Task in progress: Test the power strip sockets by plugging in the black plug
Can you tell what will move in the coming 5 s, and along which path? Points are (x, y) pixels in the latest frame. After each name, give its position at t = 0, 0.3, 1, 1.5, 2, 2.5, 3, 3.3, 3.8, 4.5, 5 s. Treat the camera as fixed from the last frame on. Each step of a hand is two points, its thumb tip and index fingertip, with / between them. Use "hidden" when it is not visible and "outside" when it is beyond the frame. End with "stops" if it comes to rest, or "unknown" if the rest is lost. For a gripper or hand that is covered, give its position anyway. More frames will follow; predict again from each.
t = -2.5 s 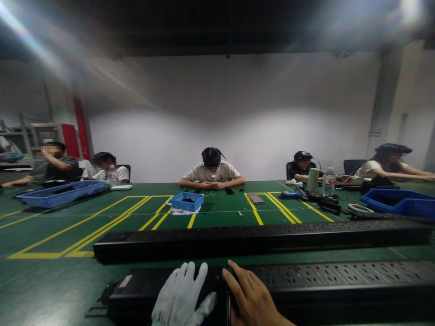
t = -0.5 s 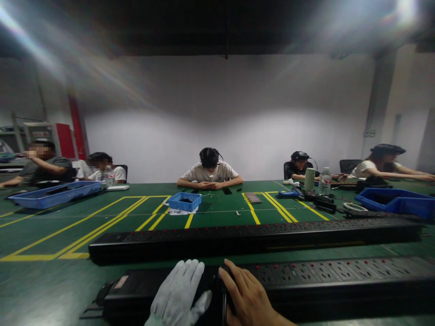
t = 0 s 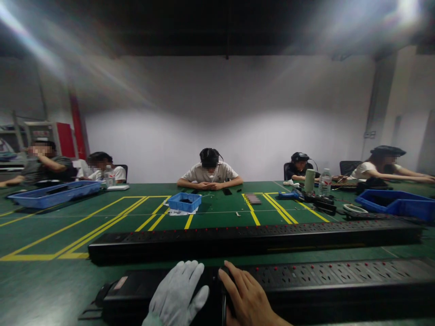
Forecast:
black plug with cable: (221, 280) (221, 279) (225, 271) (210, 263) (197, 280) (201, 278) stops
left hand: (201, 286)/(203, 266) (202, 286)/(204, 265) (178, 280)/(192, 268) (161, 274)/(180, 263) stops
right hand: (231, 300)/(219, 269) (233, 299)/(220, 269) (224, 275)/(221, 264) (204, 267)/(203, 257) (202, 282)/(191, 273) (209, 288)/(197, 271) (204, 305)/(200, 269) (203, 306)/(199, 269) (204, 305)/(200, 268) (202, 308)/(199, 270) (203, 309)/(199, 270)

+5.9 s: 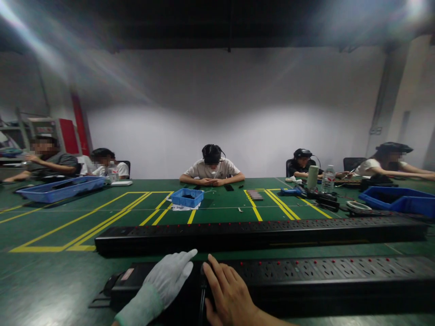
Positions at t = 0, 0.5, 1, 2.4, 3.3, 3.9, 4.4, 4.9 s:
left hand: (185, 266)/(193, 251) (186, 265)/(195, 257) (186, 262)/(193, 262) (185, 268)/(193, 264) (186, 259)/(192, 262) (181, 263)/(190, 254) stops

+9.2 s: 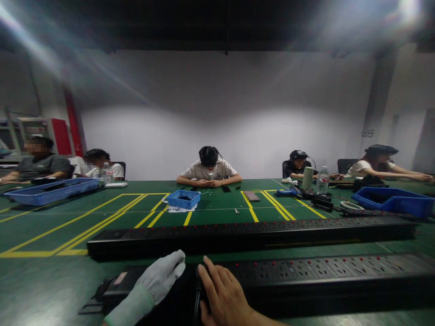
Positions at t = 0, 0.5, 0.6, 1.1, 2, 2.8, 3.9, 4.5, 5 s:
left hand: (179, 263)/(183, 256) (179, 264)/(184, 257) (180, 263)/(184, 258) (180, 264)/(183, 257) (178, 265)/(181, 256) (177, 265)/(181, 255) (177, 264)/(183, 258) (181, 262)/(185, 261) (166, 268)/(179, 257)

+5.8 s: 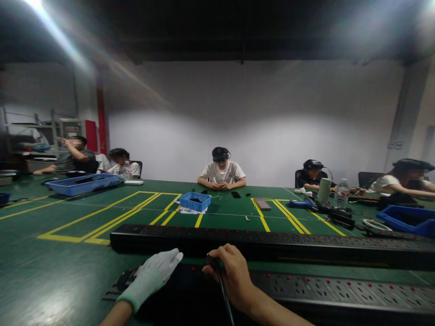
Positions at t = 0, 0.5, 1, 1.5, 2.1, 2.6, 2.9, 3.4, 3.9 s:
black plug with cable: (212, 263) (202, 251) (193, 276) stops
left hand: (164, 265)/(180, 255) (163, 265)/(179, 256) (168, 267)/(184, 257) (177, 270)/(188, 261) (179, 271)/(188, 262) (177, 272)/(189, 261) (179, 270)/(190, 260) (176, 270)/(186, 263) (176, 270)/(187, 262)
right hand: (205, 263)/(210, 254) (190, 258)/(199, 252) (187, 309)/(193, 268) (190, 311)/(193, 268) stops

